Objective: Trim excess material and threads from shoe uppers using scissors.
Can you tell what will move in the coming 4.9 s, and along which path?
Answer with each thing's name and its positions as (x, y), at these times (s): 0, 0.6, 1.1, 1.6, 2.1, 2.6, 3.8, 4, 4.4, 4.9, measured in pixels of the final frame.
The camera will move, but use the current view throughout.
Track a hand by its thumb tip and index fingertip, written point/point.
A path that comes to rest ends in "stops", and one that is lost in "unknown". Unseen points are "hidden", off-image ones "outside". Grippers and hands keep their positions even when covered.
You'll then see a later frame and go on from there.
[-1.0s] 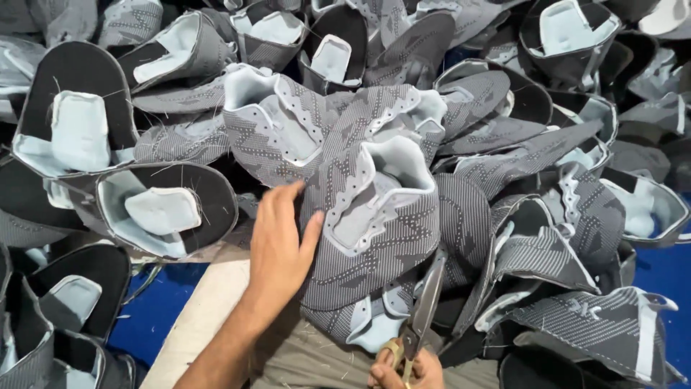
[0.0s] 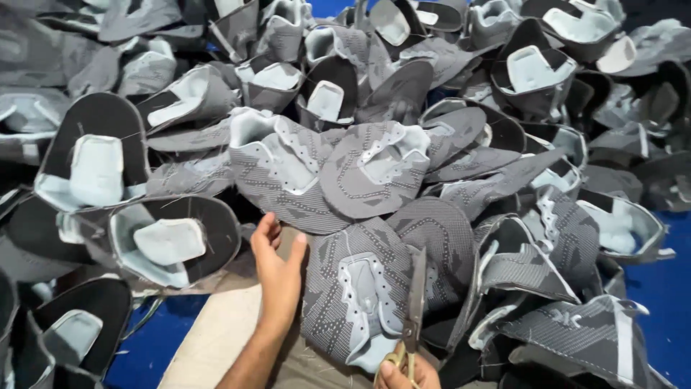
scissors with yellowish handles: (411, 330) (412, 335) (328, 318) (298, 283) (381, 298) (436, 308) (376, 315) (376, 313) (364, 304) (388, 298)
gray knit shoe upper: (283, 173) (275, 131) (220, 119) (255, 140) (201, 186) (300, 152) (350, 222) (353, 221) (352, 222) (346, 218)
gray knit shoe upper: (375, 170) (379, 165) (304, 158) (303, 210) hidden hidden (323, 147) stops
left hand: (293, 229)/(269, 211) (286, 181)/(281, 181) (207, 207)/(199, 190) (230, 256)/(210, 237) (229, 243)/(195, 220) (298, 252)/(306, 218) (324, 239)/(318, 238) (320, 242)/(317, 232) (320, 236)/(314, 235) (296, 224)/(290, 205)
right hand: (390, 362)/(391, 367) (381, 359)/(380, 350) (349, 360)/(326, 341) (282, 311)/(285, 317) unknown

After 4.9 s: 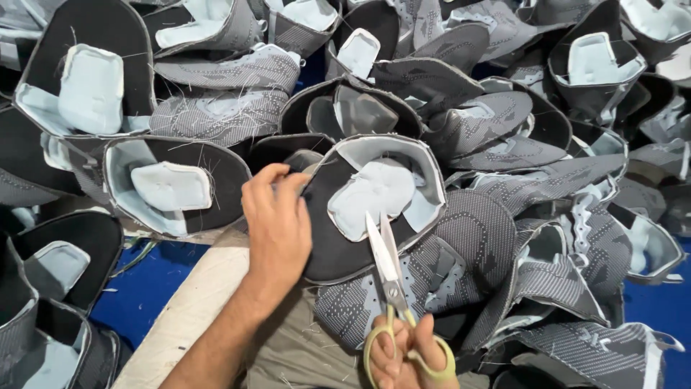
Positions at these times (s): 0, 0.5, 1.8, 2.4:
scissors with yellowish handles: (393, 292) (398, 282) (409, 261) (409, 257)
left hand: (309, 200)/(307, 179) (384, 195)/(377, 184) (378, 193)/(383, 177) (366, 174)/(364, 174)
right hand: (428, 320)/(389, 348) (425, 305)/(397, 335) (436, 278)/(406, 312) (423, 283)/(405, 309)

